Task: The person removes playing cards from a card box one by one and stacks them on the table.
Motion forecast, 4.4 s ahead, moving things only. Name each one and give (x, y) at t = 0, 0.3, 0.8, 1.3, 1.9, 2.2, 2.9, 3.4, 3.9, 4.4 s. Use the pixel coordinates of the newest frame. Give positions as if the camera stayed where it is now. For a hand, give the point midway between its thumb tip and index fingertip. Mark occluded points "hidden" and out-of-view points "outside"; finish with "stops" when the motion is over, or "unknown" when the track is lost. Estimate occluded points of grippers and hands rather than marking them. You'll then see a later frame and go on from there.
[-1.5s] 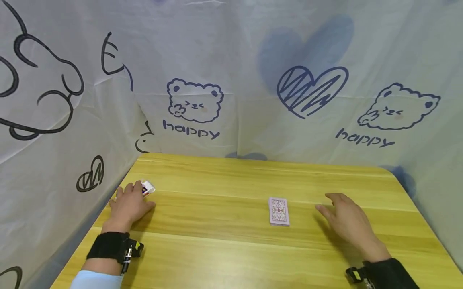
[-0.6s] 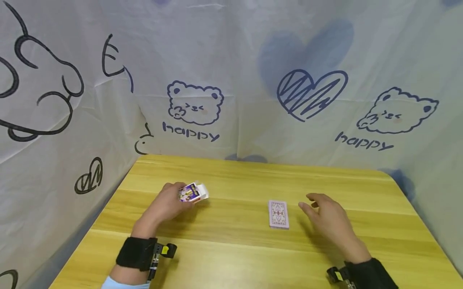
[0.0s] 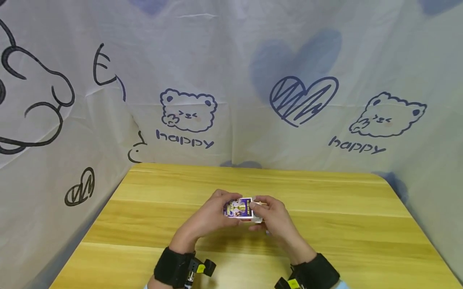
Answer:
purple playing card box: (239, 208) (244, 196) (235, 205) (231, 206) (229, 205) (226, 204) (225, 202) (222, 200) stops
left hand: (240, 204) (230, 182) (231, 190) (228, 192) (222, 189) (215, 184) (212, 183) (209, 181) (211, 182) (214, 183)
right hand: (250, 197) (255, 194) (247, 197) (249, 199) (241, 212) (238, 213) (237, 216) stops

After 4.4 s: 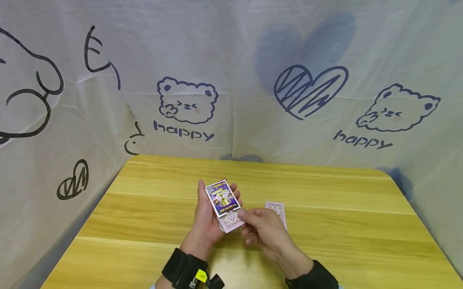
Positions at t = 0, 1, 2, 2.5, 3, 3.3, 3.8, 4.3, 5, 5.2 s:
pink-backed playing card: (231, 221) (232, 231) (278, 212) (282, 212) (280, 213) (278, 215) (278, 215) (275, 212) stops
right hand: (237, 213) (244, 228) (281, 214) (281, 216) (281, 218) (280, 219) (281, 220) (284, 214) (246, 209) (242, 214)

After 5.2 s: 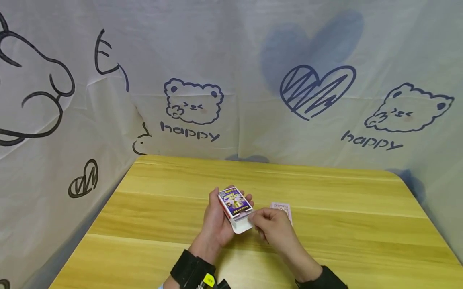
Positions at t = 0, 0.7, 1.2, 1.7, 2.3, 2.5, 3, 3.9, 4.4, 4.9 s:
purple playing card box: (235, 203) (236, 204) (236, 204) (235, 203) (233, 202) (232, 201) (231, 201) (217, 196) stops
pink-backed playing card: hidden hidden (242, 221) (241, 222) (241, 226) (241, 226) (241, 226) (276, 202) (291, 208) (284, 213)
left hand: (223, 184) (226, 185) (226, 184) (225, 184) (222, 183) (222, 182) (221, 182) (205, 186) (207, 181) (211, 180)
right hand: (247, 215) (249, 216) (249, 216) (250, 218) (247, 220) (247, 218) (248, 222) (281, 206) (294, 209) (288, 215)

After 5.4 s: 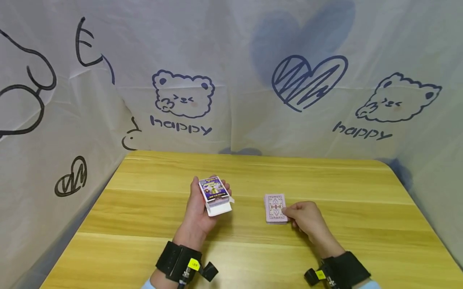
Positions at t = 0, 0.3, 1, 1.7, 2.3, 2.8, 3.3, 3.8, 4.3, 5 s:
purple playing card box: (214, 193) (214, 192) (214, 192) (223, 195) (226, 197) (229, 197) (229, 197) (229, 197) (226, 197) (225, 196)
left hand: (205, 175) (205, 175) (203, 174) (211, 178) (214, 178) (218, 178) (218, 179) (218, 178) (216, 178) (214, 178)
right hand: (280, 209) (280, 210) (281, 211) (266, 200) (240, 210) stops

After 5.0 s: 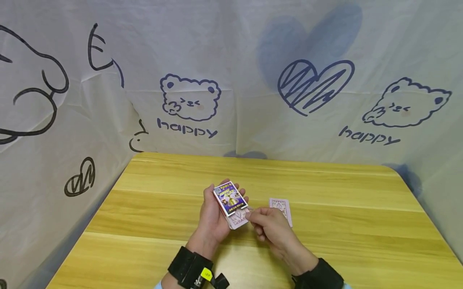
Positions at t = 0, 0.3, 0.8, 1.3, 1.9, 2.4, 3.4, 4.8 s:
purple playing card box: (230, 199) (230, 199) (230, 199) (226, 198) (221, 196) (222, 196) (222, 197) (226, 198)
pink-backed playing card: (238, 218) (239, 220) (240, 224) (242, 225) (281, 202) (284, 209) (281, 211) (281, 207)
left hand: (219, 180) (219, 180) (221, 180) (215, 184) (210, 184) (213, 183) stops
right hand: (245, 214) (245, 214) (246, 215) (248, 219) (285, 202) (287, 207) (285, 211) (282, 200)

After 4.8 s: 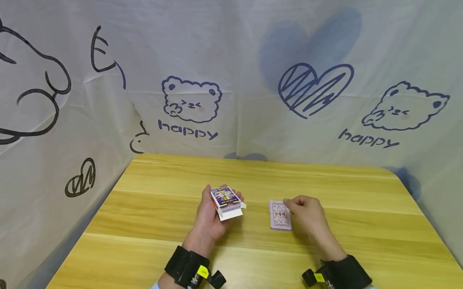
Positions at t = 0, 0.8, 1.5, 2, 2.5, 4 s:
purple playing card box: (226, 199) (232, 203) (237, 203) (236, 203) (236, 203) (232, 200)
left hand: (215, 184) (220, 186) (224, 184) (224, 183) (225, 183) (221, 182)
right hand: (282, 202) (248, 213) (249, 213) (249, 213) (249, 212) (248, 216)

